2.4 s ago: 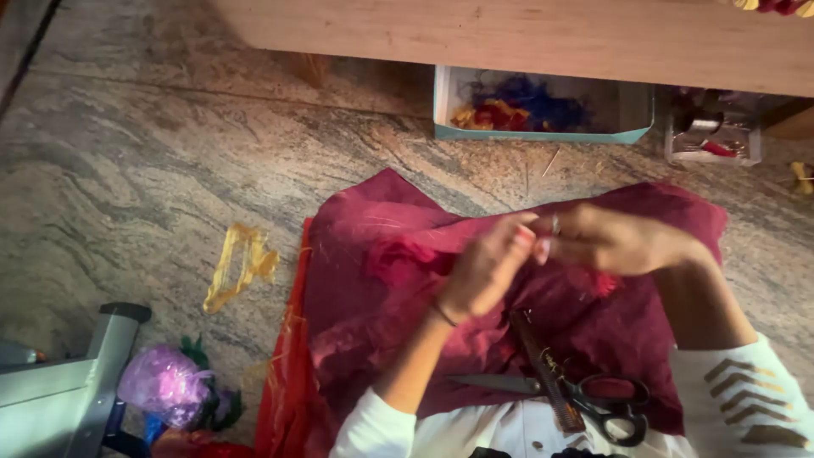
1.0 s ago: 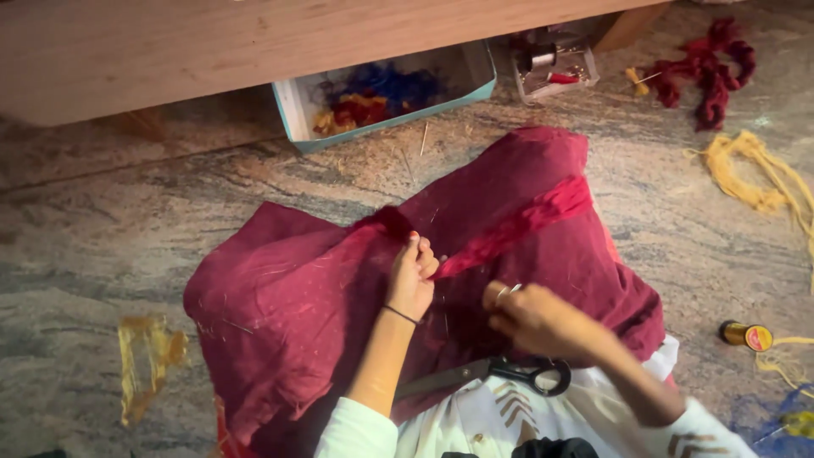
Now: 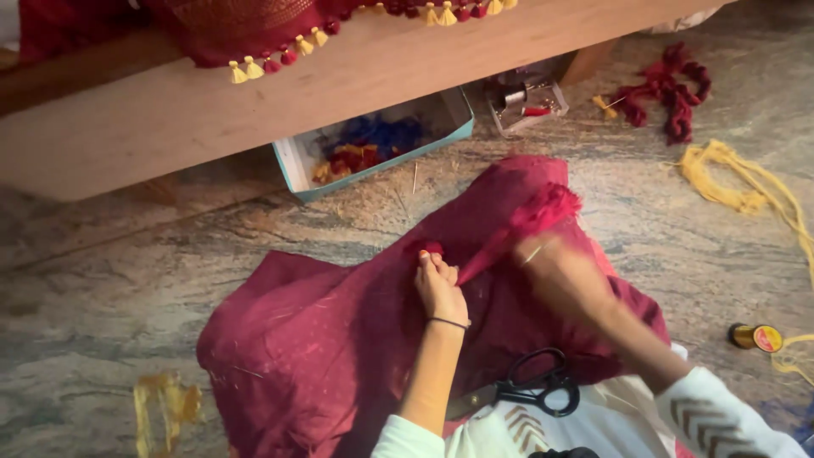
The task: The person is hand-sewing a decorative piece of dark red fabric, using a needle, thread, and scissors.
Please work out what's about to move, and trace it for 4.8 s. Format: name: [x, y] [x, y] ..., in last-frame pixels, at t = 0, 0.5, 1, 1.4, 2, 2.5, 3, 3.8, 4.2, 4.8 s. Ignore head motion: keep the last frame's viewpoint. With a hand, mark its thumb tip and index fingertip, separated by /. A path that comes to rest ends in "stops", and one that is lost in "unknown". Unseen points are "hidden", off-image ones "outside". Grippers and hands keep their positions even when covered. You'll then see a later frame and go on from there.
brown comb: hidden [524, 238] [546, 177] [573, 179] [578, 159] [571, 183] hidden hidden [468, 256] [533, 179]
left hand: [421, 250]/[434, 260] [429, 261]/[440, 272] [429, 262]/[445, 271] [418, 280]/[430, 289] [418, 284]/[429, 289] [418, 282]/[431, 293] [421, 282]/[432, 294] [417, 283]/[430, 293] [417, 284]/[430, 296] [423, 282]/[436, 295]
right hand: [538, 255]/[526, 246] [555, 241]/[542, 231] [561, 209]/[559, 199] [580, 198]/[574, 189] [588, 199]/[580, 185] [578, 204]/[575, 194] [564, 219]/[560, 205] [563, 200]/[558, 183] [515, 246]/[499, 226] [554, 199]/[551, 164]

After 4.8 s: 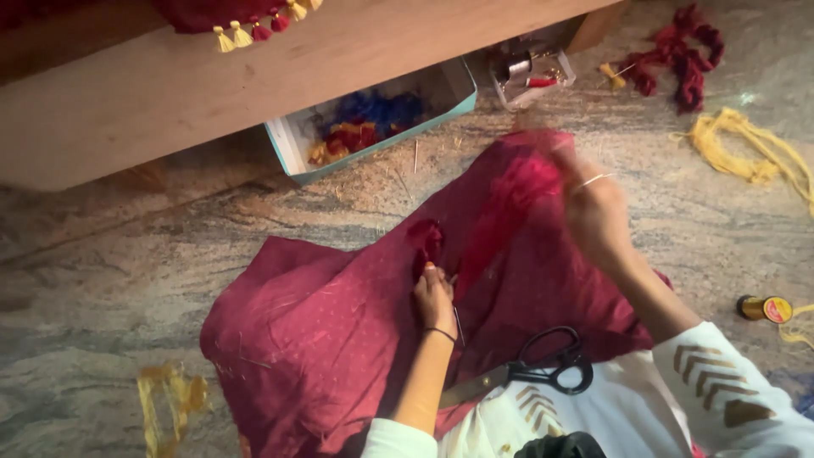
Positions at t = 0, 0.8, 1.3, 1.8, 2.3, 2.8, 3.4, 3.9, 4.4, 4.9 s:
brown comb: [547, 150] [540, 158] [589, 122] [554, 143] [500, 232] [534, 185] [574, 139] [561, 165] [540, 182] [548, 164]
right hand: [565, 174]/[563, 137] [564, 195]/[538, 165] [593, 170]/[578, 138] [574, 184]/[547, 152] [543, 242]/[502, 228] [571, 206]/[540, 181] [601, 168]/[586, 137] [597, 190]/[592, 177] [571, 202]/[544, 176] [593, 184]/[569, 153]

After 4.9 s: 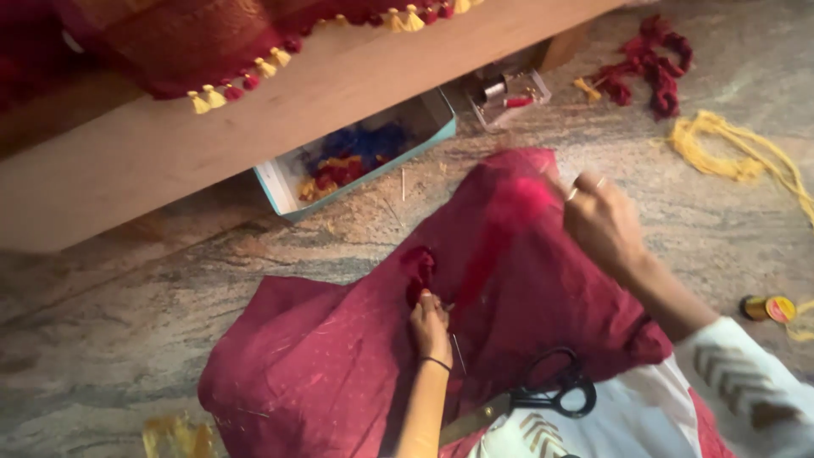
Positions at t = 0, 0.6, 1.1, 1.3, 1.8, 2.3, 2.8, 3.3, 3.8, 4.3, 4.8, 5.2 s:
brown comb: [526, 185] [534, 164] [547, 163] [533, 180] [499, 225] [461, 273] [504, 214] [526, 196] [517, 195] [516, 194] [515, 192] [509, 223]
right hand: [571, 202]/[545, 173] [565, 187]/[542, 161] [586, 181]/[547, 158] [526, 253]/[487, 230] [504, 279]/[466, 261] [511, 267]/[466, 253] [543, 232]/[505, 211] [555, 224]/[520, 201] [553, 216]/[516, 201] [552, 228]/[524, 210] [546, 228]/[524, 201] [552, 220]/[532, 209]

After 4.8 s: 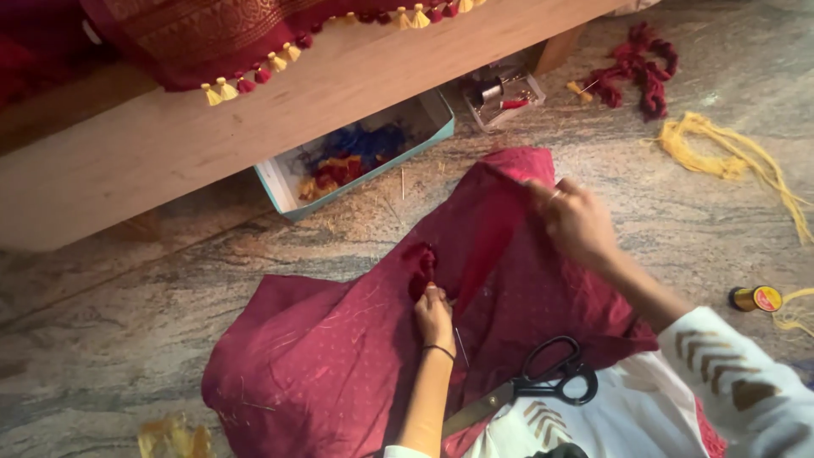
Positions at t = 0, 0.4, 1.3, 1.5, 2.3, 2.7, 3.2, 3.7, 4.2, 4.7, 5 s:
brown comb: [516, 181] [510, 211] [506, 236] [522, 210] [532, 195] [538, 185] [545, 172] [520, 269] [507, 220] [571, 146] [473, 283]
right hand: [547, 214]/[525, 189] [552, 206]/[533, 196] [539, 246]/[516, 230] [553, 233]/[535, 210] [554, 204]/[551, 195] [557, 223]/[536, 208] [572, 182]/[561, 172] [546, 268]/[537, 258] [539, 230]/[514, 210] [592, 172]/[592, 174] [516, 270]/[495, 258]

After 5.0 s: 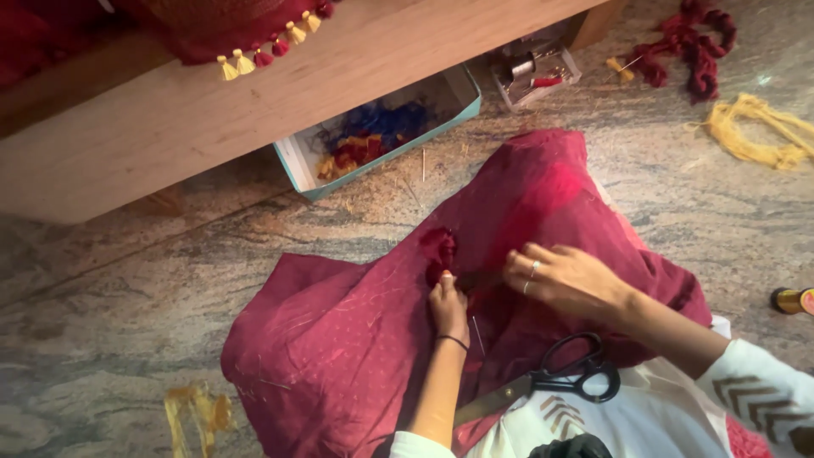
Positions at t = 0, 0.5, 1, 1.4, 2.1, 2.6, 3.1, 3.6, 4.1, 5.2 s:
dark red thread bundle: [513, 233] [502, 250] [507, 244] [507, 247] [517, 245] [510, 251] [512, 247] [507, 253] [510, 254] [521, 240]
brown comb: [490, 276] [528, 234] [569, 189] [603, 151] [609, 143] [552, 204] [565, 199] [536, 222] [609, 145] [510, 265]
right hand: [536, 265]/[515, 251] [565, 224]/[551, 209] [604, 197]/[586, 182] [633, 178]/[623, 170] [637, 179]/[625, 165] [586, 231]/[564, 199] [593, 223]/[580, 196] [568, 236]/[563, 221] [627, 175]/[628, 171] [552, 279]/[530, 256]

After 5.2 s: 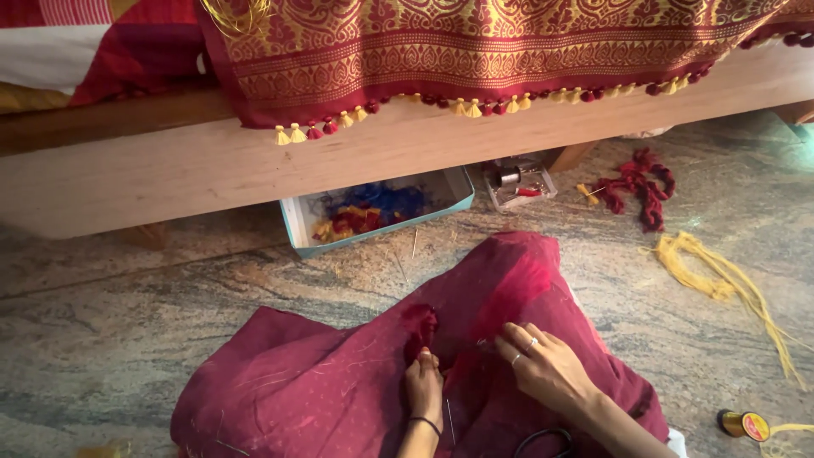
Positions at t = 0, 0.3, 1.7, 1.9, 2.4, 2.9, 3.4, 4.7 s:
dark red thread bundle: [490, 321] [487, 321] [477, 328] [474, 336] [442, 336] [383, 365] [477, 261] [401, 275]
brown comb: [481, 343] [481, 339] [555, 241] [539, 291] [498, 424] stops
left hand: [423, 349]/[438, 365] [422, 350]/[435, 366] [408, 353]/[421, 370] [409, 353]/[424, 371] [367, 334]/[383, 350] [322, 336]/[329, 345] [336, 328]/[341, 330] [406, 322]/[421, 315]
right hand: [520, 361]/[501, 336] [522, 359]/[503, 333] [586, 272]/[585, 269] [556, 301]/[548, 292] [471, 365]/[469, 343] [410, 376]/[417, 380] [511, 223]/[528, 249] [421, 248]/[430, 274]

